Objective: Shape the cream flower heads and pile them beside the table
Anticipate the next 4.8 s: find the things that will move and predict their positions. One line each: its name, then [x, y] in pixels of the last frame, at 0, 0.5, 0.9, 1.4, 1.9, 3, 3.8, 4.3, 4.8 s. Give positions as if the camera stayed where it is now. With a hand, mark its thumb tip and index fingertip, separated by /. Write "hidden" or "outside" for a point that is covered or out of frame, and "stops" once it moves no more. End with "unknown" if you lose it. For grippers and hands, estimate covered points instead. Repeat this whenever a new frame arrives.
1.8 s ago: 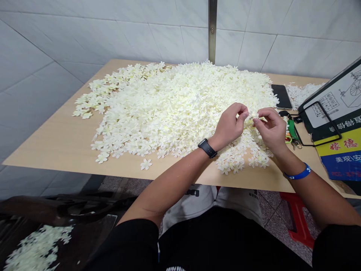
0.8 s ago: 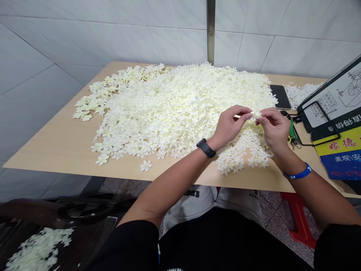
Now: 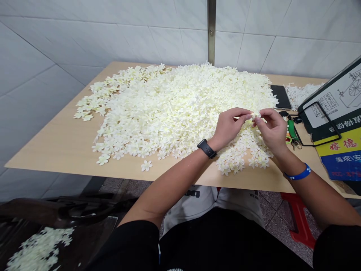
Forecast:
left hand: [251, 114]/[253, 116] [249, 115]/[251, 118] [249, 115]/[251, 120] [249, 115]/[252, 120] [250, 116]/[252, 120] [249, 116]/[255, 117] [247, 110]/[250, 109] [244, 110]/[250, 109] [250, 112]/[251, 106]
right hand: [255, 119]/[258, 117] [251, 121]/[256, 119] [253, 120]/[255, 118] [254, 120]/[255, 118] [256, 118]/[258, 119] [256, 118]/[257, 118] [261, 114]/[263, 115] stops

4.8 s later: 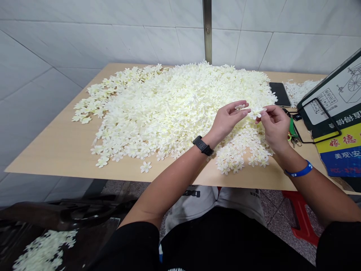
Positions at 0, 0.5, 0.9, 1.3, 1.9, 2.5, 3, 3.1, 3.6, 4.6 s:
cream fabric flower head: [244, 108] [239, 108] [241, 108] [241, 107] [235, 106] hidden hidden hidden hidden hidden
left hand: [248, 110]/[249, 104] [238, 108]/[246, 102] [240, 107]/[246, 107] [241, 107]/[244, 113] [245, 108]/[242, 108] [252, 116]/[253, 113] [248, 114]/[250, 116] [249, 115]/[251, 117] [247, 111]/[247, 114] [251, 115]/[254, 116]

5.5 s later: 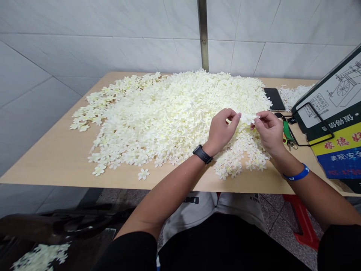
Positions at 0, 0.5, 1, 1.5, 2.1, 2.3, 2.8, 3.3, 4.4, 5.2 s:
stack of cream fabric flowers: hidden hidden hidden hidden hidden hidden hidden [78, 129] [167, 105] [248, 123]
left hand: [239, 114]/[238, 119] [245, 117]/[241, 124] [247, 120]/[248, 118] [244, 116]/[245, 115] [245, 118]/[246, 120] [236, 110]/[234, 120] [199, 87]/[202, 81] [81, 129]/[79, 129] [170, 113]/[161, 98] [249, 123]/[246, 118]
right hand: [253, 118]/[255, 119] [250, 119]/[253, 120] [247, 120]/[252, 124] [250, 118]/[254, 110] [248, 120]/[251, 124] [254, 116]/[254, 119] [257, 118]/[266, 97] [255, 119]/[252, 107] [253, 119]/[248, 122] [251, 128]/[249, 121]

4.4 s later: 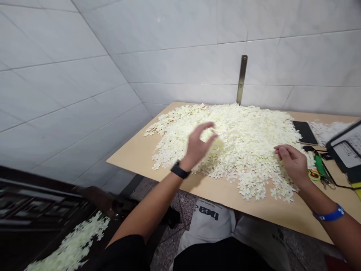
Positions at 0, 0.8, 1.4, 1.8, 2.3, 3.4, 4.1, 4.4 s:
stack of cream fabric flowers: [215, 130] [274, 151] [274, 151] [274, 151] [275, 152] [273, 151] [271, 152] [275, 158]
left hand: [215, 136]/[212, 126] [275, 151]/[272, 147] [274, 151]/[274, 151] [275, 152]/[273, 152] [275, 153]/[273, 152] [277, 152]/[270, 148] [274, 148]/[259, 157] [279, 153]/[261, 162]
right hand: [279, 148]/[274, 150] [276, 155]/[275, 149] [273, 156]/[274, 154] [273, 155]/[273, 155] [273, 155]/[274, 156] [274, 153]/[273, 154] [269, 155]/[268, 152] [267, 160]/[270, 161]

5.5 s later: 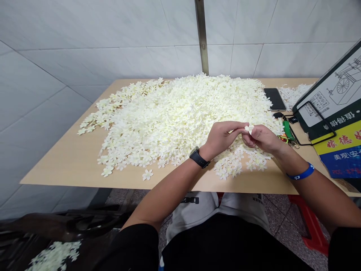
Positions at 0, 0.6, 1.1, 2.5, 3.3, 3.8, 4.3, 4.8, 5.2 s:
left hand: [245, 130]/[250, 127] [251, 132]/[257, 130] [244, 134]/[257, 121] [244, 131]/[258, 117] [246, 131]/[250, 126] [246, 132]/[248, 129] [243, 132]/[254, 125] [246, 134]/[256, 123] [248, 137]/[260, 123]
right hand: [252, 131]/[249, 145] [260, 126]/[245, 141] [245, 130]/[247, 144] [245, 127]/[241, 134] [242, 130]/[239, 133] [244, 131]/[236, 136] [246, 132]/[238, 136] [243, 131]/[240, 137] [241, 132]/[244, 141]

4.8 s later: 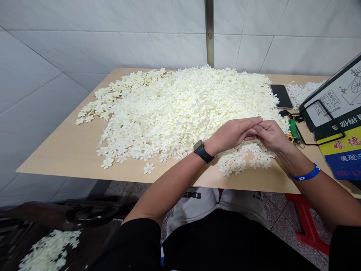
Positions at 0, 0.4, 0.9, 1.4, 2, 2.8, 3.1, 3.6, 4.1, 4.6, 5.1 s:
stack of cream fabric flowers: [255, 128] [254, 127] [254, 122] [251, 118] [257, 117] [249, 120] stops
left hand: [253, 131]/[264, 121] [255, 134]/[269, 120] [250, 127]/[260, 113] [248, 120]/[254, 110] [250, 121]/[259, 116] [246, 115]/[243, 120] [246, 113]/[243, 118] [246, 115]/[249, 109] [247, 116]/[247, 119] [241, 114]/[241, 112] [246, 116]/[246, 120]
right hand: [251, 127]/[246, 134] [249, 129]/[250, 138] [253, 125]/[247, 128] [248, 126]/[249, 118] [258, 117]/[263, 115] [250, 122]/[253, 122] [250, 121]/[254, 121] [252, 120]/[255, 120] [250, 122]/[253, 122] [251, 120]/[254, 120] [249, 123]/[252, 122]

